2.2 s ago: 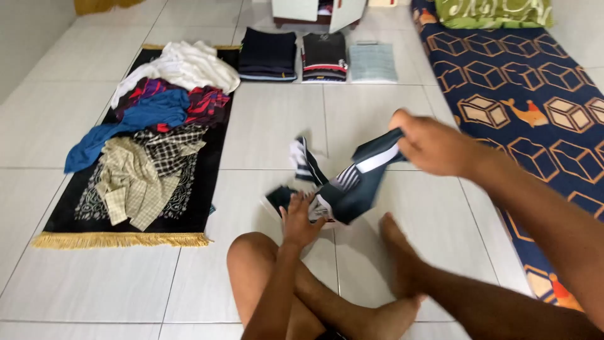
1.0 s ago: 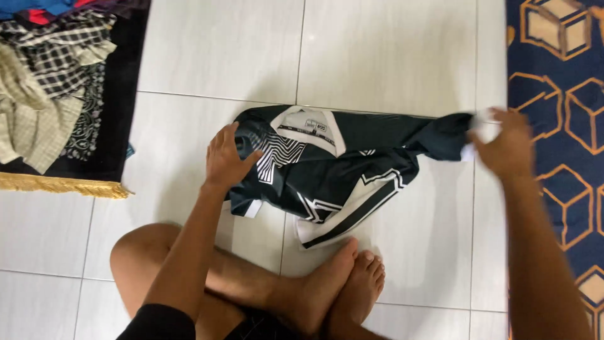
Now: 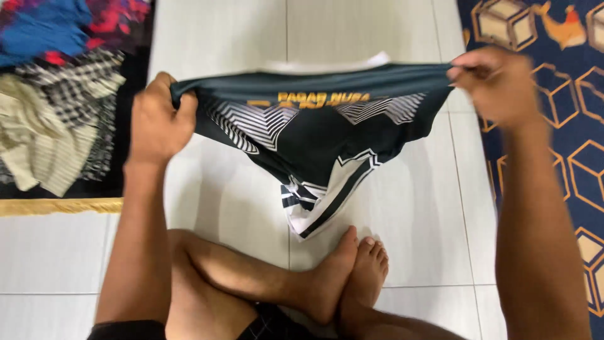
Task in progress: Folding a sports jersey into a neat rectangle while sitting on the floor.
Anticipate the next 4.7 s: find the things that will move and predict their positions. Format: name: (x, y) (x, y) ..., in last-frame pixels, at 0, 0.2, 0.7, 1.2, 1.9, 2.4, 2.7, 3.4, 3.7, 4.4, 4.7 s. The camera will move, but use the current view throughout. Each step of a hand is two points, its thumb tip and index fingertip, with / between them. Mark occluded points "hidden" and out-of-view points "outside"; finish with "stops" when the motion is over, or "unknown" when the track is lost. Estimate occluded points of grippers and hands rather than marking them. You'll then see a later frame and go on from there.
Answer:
dark green and white sports jersey: (316, 142) (311, 139) (309, 111) (295, 148) (298, 164) (256, 118) (112, 29) (223, 121) (291, 120) (302, 123) (299, 117)
left hand: (186, 91)/(174, 99) (126, 117)/(109, 122) outside (239, 238)/(223, 221) (210, 260)/(219, 260) (18, 163)/(52, 195) outside (313, 233)/(322, 221) (349, 232)/(342, 214) (224, 231)/(212, 225) (202, 161)/(191, 160)
right hand: (452, 70)/(454, 64) (541, 78)/(539, 71) outside (372, 228)/(377, 236) (424, 205)/(423, 199) outside outside (383, 10)/outside (410, 140)/(418, 129) (413, 206)/(411, 200) (421, 161)/(420, 159)

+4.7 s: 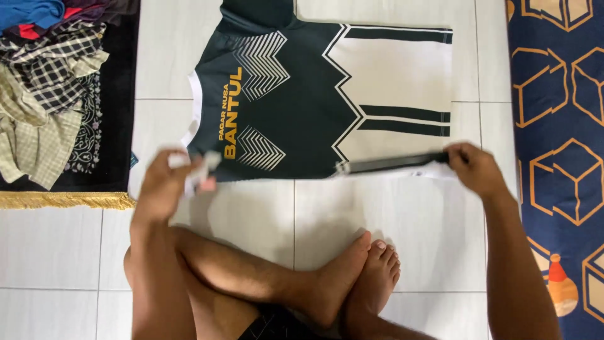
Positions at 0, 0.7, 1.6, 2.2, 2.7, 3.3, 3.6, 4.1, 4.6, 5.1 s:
dark green and white sports jersey: (316, 104) (317, 96) (316, 88) (316, 93) (319, 127) (314, 132) (317, 131) (316, 132) (301, 132) (307, 135)
left hand: (207, 156)/(195, 153) (230, 115)/(222, 109) (213, 122)/(194, 116) (204, 151)/(199, 151) (204, 190)/(188, 192) (181, 192)/(172, 186) (218, 171)/(192, 171) (231, 119)/(210, 131) (237, 170)/(238, 159) (215, 119)/(207, 111)
right hand: (449, 156)/(447, 153) (441, 134)/(438, 129) (437, 124)/(456, 114) (441, 155)/(455, 148) (449, 200)/(455, 189) (454, 197)/(464, 181) (448, 181)/(457, 173) (439, 161)/(448, 153) (268, 166)/(244, 121) (275, 90)/(277, 79)

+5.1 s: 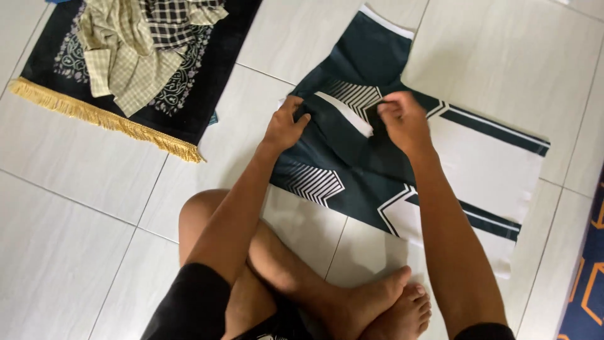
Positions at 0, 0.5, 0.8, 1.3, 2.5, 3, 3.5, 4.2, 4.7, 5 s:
dark green and white sports jersey: (387, 161) (398, 158) (399, 151) (405, 151) (399, 164) (399, 161) (398, 162) (402, 160) (402, 160) (392, 155)
left hand: (308, 114)/(302, 103) (331, 117)/(320, 110) (323, 110)/(317, 111) (327, 95)/(322, 92) (263, 176)/(255, 182) (265, 179)/(253, 186) (250, 172)/(242, 171) (355, 202)/(350, 174) (342, 188)/(336, 161) (354, 183)/(372, 163)
right hand: (379, 108)/(384, 98) (466, 222)/(469, 199) (490, 234)/(495, 230) (516, 221)/(523, 213) (505, 269)/(521, 259) (504, 266)/(515, 258) (509, 275)/(524, 267) (429, 226)/(429, 212) (502, 235)/(514, 215) (487, 227)/(492, 216)

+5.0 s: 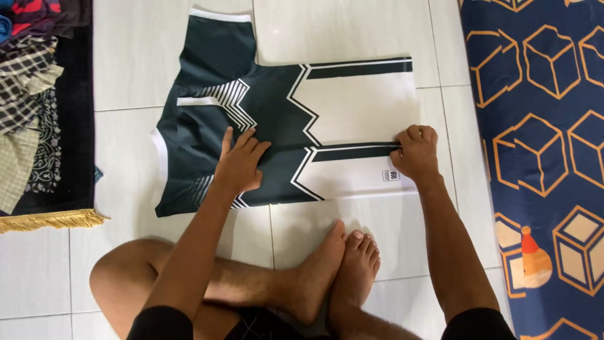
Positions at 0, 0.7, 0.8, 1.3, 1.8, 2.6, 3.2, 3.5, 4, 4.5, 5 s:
left hand: (257, 171)/(266, 146) (246, 177)/(228, 152) (229, 179)/(206, 157) (252, 187)/(241, 165) (255, 187)/(243, 164) (231, 189)/(205, 165) (172, 211)/(147, 200) (176, 205)/(161, 200) (175, 207)/(164, 200) (181, 204)/(161, 197) (149, 223)/(155, 207)
right hand: (397, 153)/(398, 141) (330, 179)/(320, 163) (340, 173)/(332, 156) (406, 152)/(406, 145) (417, 142)/(421, 134) (392, 167)/(401, 145) (404, 172)/(435, 165) (403, 182)/(418, 185) (413, 182)/(431, 179) stops

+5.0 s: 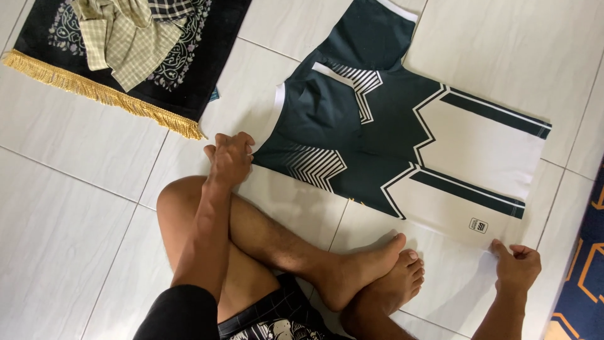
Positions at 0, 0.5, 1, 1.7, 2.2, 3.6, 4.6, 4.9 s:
left hand: (238, 159)/(251, 147) (308, 171)/(314, 150) (343, 180)/(342, 147) (315, 175)/(290, 148) (312, 172)/(287, 146) (319, 166)/(307, 142) (314, 142)/(299, 110) (326, 146)/(314, 115)
right hand: (494, 241)/(511, 249) (425, 204)/(433, 189) (432, 197)/(443, 176) (360, 110)/(370, 90) (330, 89)/(334, 85) (331, 96)/(335, 94) (336, 157)/(357, 133) (349, 159)/(364, 136)

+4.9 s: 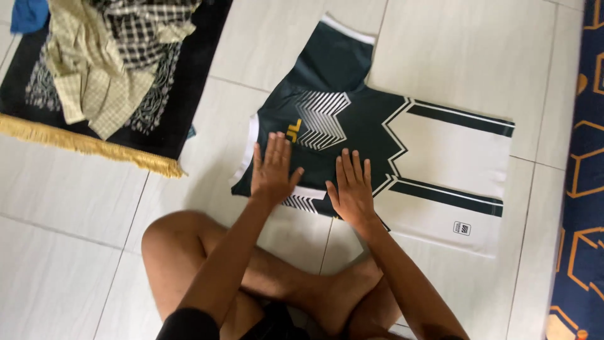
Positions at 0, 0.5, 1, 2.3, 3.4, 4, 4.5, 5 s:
left hand: (304, 170)/(289, 141) (329, 192)/(322, 160) (345, 200)/(334, 163) (384, 226)/(382, 187) (243, 194)/(233, 179) (286, 182)/(276, 157) (294, 190)/(276, 156) (293, 205)/(274, 159)
right hand: (326, 181)/(338, 158) (363, 200)/(371, 176) (425, 202)/(444, 183) (467, 223)/(483, 203) (423, 217)/(440, 194) (314, 183)/(310, 162) (337, 183)/(345, 161) (432, 209)/(441, 192)

